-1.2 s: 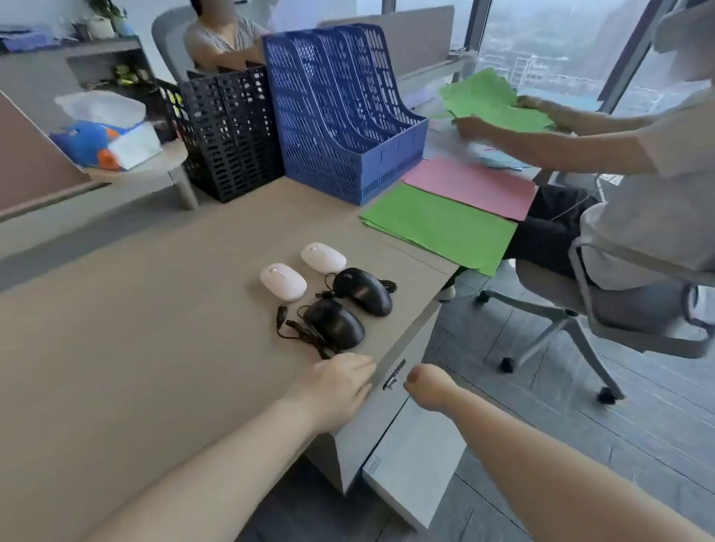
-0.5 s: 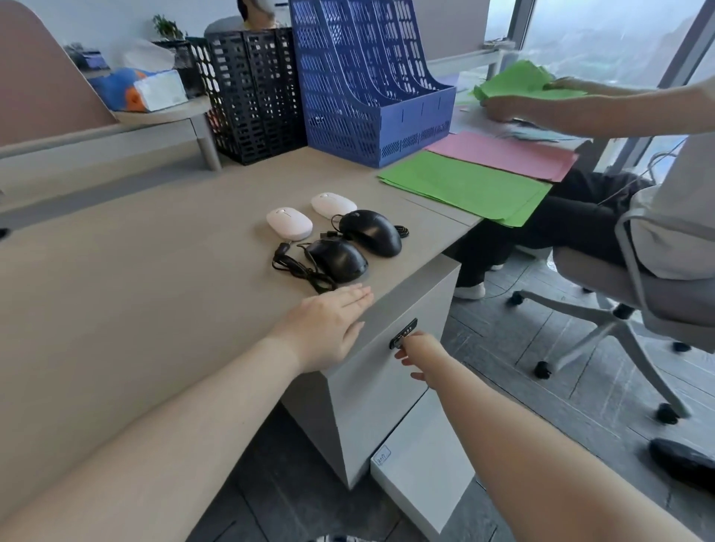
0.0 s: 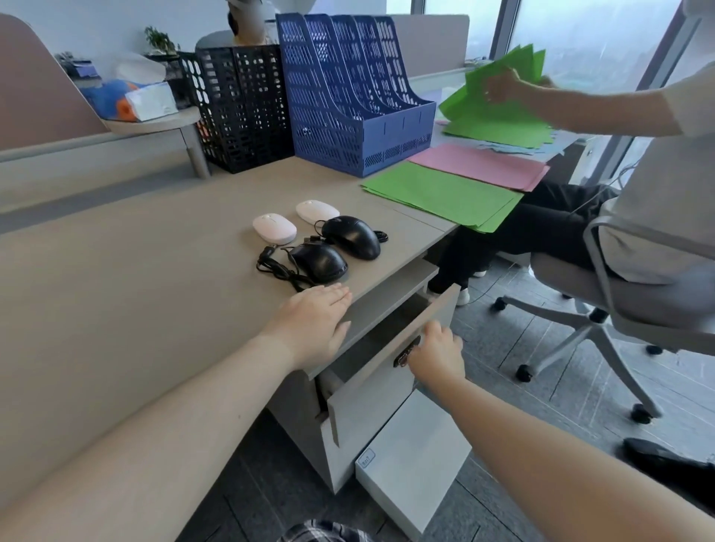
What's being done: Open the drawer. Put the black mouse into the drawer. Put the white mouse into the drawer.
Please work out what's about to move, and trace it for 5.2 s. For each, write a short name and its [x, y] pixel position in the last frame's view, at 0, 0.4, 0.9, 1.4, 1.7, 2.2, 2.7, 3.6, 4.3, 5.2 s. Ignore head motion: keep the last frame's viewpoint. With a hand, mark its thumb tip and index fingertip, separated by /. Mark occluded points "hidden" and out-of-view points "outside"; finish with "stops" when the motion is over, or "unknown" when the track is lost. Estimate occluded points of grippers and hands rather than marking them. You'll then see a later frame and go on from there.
wooden drawer: [391, 363] [403, 377] [432, 408] [438, 416] stops
black wired mouse: [320, 262] [320, 262] [320, 262] [320, 262] [322, 262] [324, 260] [386, 299] [387, 380] [368, 376] [381, 381]
black wired mouse: [352, 236] [352, 236] [352, 236] [352, 236] [352, 236] [347, 233] [419, 275] [419, 353] [428, 367] [421, 363]
left hand: [348, 318]/[350, 289] [346, 335]/[346, 291] [350, 349]/[348, 300] [331, 311]/[321, 274] [346, 280]/[308, 235] [349, 278]/[321, 251] [406, 328]/[383, 287] [395, 392]/[391, 362] [400, 367]/[395, 353] [311, 230]/[264, 201]
right hand: [422, 349]/[421, 335] [396, 350]/[413, 364] [496, 407]/[509, 439] [443, 349]/[453, 362] [381, 249]/[390, 241] [347, 249]/[345, 214] [423, 298]/[419, 253] [423, 370]/[421, 333] [416, 344]/[418, 327] [306, 218]/[322, 191]

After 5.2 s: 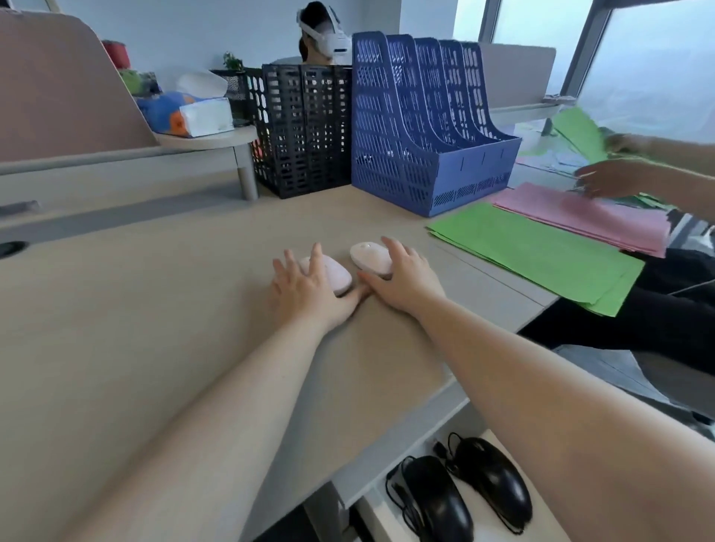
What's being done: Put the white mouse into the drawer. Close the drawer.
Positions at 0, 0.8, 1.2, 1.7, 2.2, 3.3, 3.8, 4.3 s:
wooden drawer: [480, 514] [480, 514] [480, 514] [480, 514] [480, 514] [500, 523] [452, 478] [426, 430]
white wireless mouse: [330, 274] [374, 345] [412, 415] [461, 507] outside outside outside hidden
white wireless mouse: [373, 258] [428, 318] [485, 416] outside outside outside outside hidden
left hand: [366, 284]/[313, 242] [439, 355]/[371, 327] [589, 535]/[488, 410] outside/[499, 511] outside/[484, 538] [447, 372]/[418, 322] [392, 339]/[354, 310] [389, 321]/[356, 292]
right hand: [362, 269]/[384, 236] [417, 334]/[442, 287] [536, 497]/[539, 445] outside/[582, 541] outside outside [562, 430]/[573, 406] [487, 400]/[478, 395]

